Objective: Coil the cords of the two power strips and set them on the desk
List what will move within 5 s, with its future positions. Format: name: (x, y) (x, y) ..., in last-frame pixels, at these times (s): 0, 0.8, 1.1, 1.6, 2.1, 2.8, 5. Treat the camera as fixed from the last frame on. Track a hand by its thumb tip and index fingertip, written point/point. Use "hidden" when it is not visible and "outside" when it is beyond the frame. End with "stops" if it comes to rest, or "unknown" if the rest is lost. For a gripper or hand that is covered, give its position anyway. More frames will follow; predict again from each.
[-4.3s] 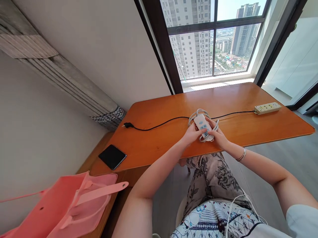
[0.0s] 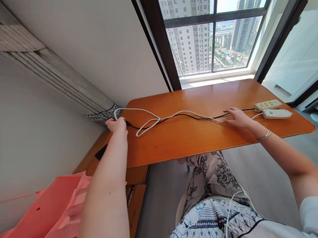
white power strip with white cord: (277, 114) (272, 115) (243, 119) (225, 123) (223, 126) (234, 130) (185, 113)
pale yellow power strip with black cord: (268, 105) (261, 107) (237, 110) (216, 114) (215, 117) (222, 117) (183, 99)
left hand: (130, 110)/(125, 106) (181, 116)/(181, 110) (180, 116)/(175, 120) (211, 113)/(204, 104) unknown
right hand: (223, 121)/(223, 112) (207, 106)/(206, 108) (229, 52)/(232, 48) (200, 46)/(202, 44) (194, 46)/(198, 55) (216, 11)/(218, 25) (235, 134)/(236, 142)

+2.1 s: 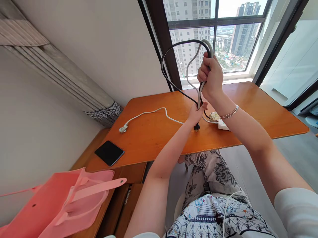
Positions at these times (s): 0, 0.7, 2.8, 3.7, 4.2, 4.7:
white power strip with white cord: (224, 125) (233, 129) (187, 111) (205, 137) (200, 142) (193, 139)
pale yellow power strip with black cord: (215, 117) (222, 117) (184, 99) (222, 136) (219, 138) (207, 132)
right hand: (199, 49)/(202, 58) (220, 19)/(222, 32) (235, 130)/(236, 139) unknown

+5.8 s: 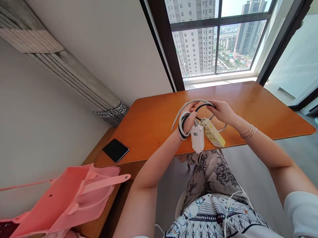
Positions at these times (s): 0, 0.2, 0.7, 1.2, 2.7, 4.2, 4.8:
white power strip with white cord: (197, 138) (200, 135) (194, 133) (200, 132) (211, 127) (216, 125) (209, 141)
pale yellow power strip with black cord: (213, 133) (214, 129) (210, 129) (211, 130) hidden (210, 129) (201, 147)
left hand: (197, 113)/(200, 104) (200, 112)/(201, 101) (192, 104)/(196, 92) (193, 104)/(195, 93) (198, 100)/(193, 96) (210, 111)/(205, 104) (199, 105)/(211, 114)
right hand: (207, 106)/(204, 106) (207, 98)/(206, 101) (194, 108)/(193, 102) (197, 110)/(199, 103) (197, 105)/(196, 103) (202, 100)/(202, 99) (200, 98)/(201, 95)

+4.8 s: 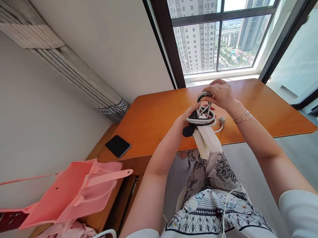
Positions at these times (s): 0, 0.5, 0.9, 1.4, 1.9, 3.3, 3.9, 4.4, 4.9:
white power strip with white cord: (210, 138) (197, 113) (186, 113) (169, 106) (164, 108) (148, 111) stops
pale yellow power strip with black cord: (201, 143) (201, 123) (190, 122) (177, 116) (167, 117) (141, 118) stops
left hand: (200, 102)/(212, 111) (190, 112)/(193, 104) (186, 114)/(182, 109) (169, 108)/(167, 107) (163, 107)/(157, 106) (189, 113)/(190, 109) (193, 117)/(195, 117) stops
right hand: (201, 95)/(203, 93) (201, 75)/(204, 78) (203, 98)/(204, 95) (185, 129)/(185, 121) (165, 150)/(159, 137) (205, 113)/(202, 112) (202, 122)/(200, 122) stops

